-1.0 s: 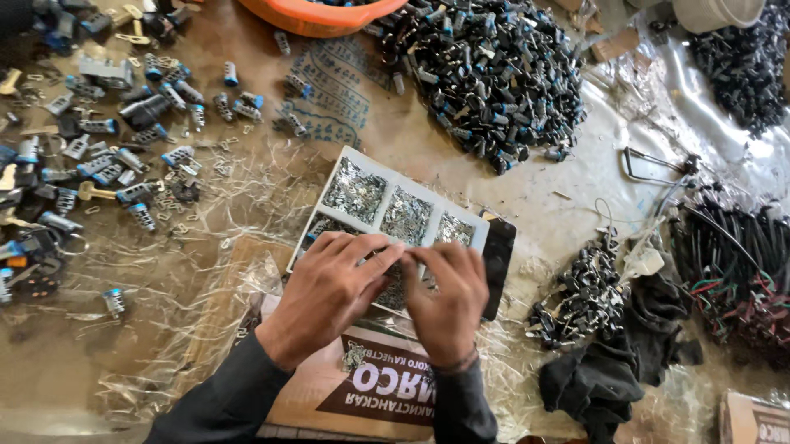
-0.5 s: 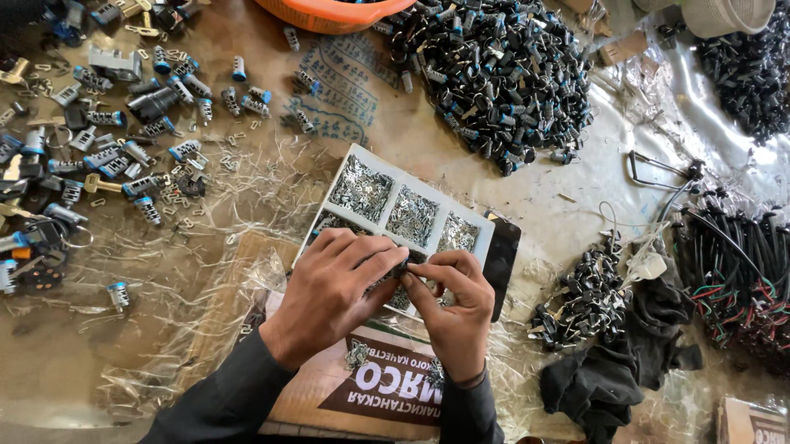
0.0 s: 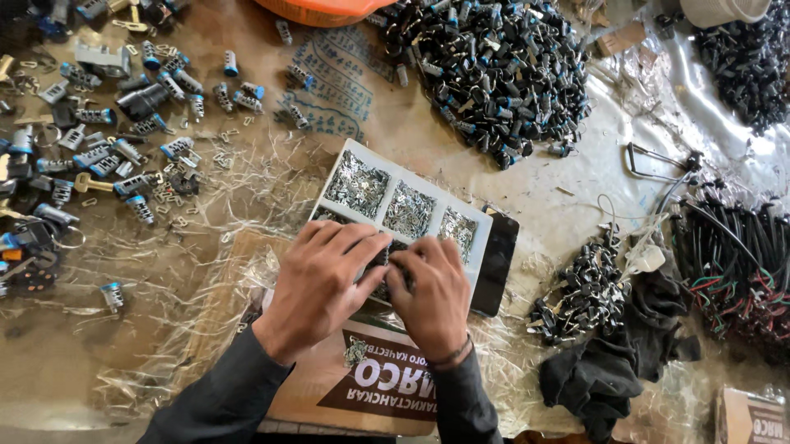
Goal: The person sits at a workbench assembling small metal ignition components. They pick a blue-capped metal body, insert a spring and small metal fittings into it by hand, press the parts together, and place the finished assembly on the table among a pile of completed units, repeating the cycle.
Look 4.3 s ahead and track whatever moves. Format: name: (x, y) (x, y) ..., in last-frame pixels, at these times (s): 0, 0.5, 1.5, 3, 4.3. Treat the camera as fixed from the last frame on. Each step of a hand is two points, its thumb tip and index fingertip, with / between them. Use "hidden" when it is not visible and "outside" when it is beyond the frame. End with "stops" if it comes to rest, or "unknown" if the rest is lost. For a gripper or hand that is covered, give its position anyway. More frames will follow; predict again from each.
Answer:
blue-capped metal lock cylinder: (386, 258) (387, 259) (394, 266) (403, 268) (404, 269)
left hand: (383, 271)/(387, 233) (381, 273)/(386, 237) (388, 284)/(390, 247) (393, 284)/(397, 248) (384, 281)/(399, 249)
right hand: (392, 264)/(399, 254) (393, 261)/(400, 249) (405, 262)/(405, 266) (413, 263)/(418, 258) (405, 273)/(408, 267)

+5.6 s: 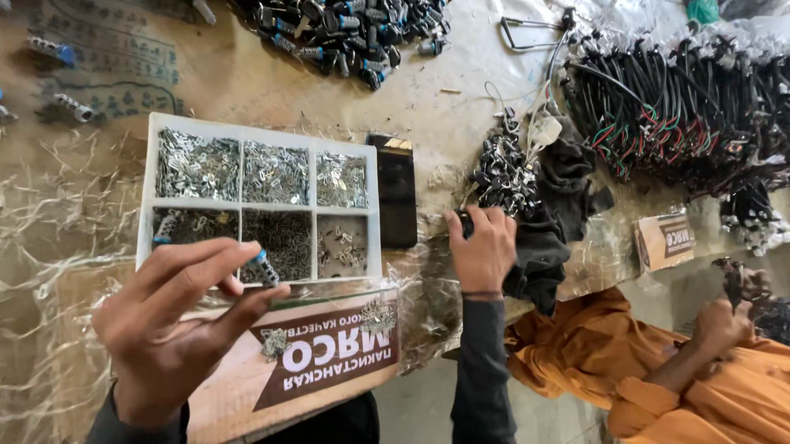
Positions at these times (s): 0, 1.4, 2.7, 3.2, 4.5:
blue-capped metal lock cylinder: (265, 269) hidden (297, 434) (301, 431) (292, 431)
pair of black-headed keys: (464, 223) (420, 294) stops
left hand: (273, 293)/(245, 247) (359, 439)/(358, 402) outside/(287, 409) outside/(290, 412) outside/(283, 408)
right hand: (452, 216)/(468, 211) (370, 395)/(371, 377) (317, 423)/(332, 415) (319, 419)/(324, 412) (318, 436)/(328, 420)

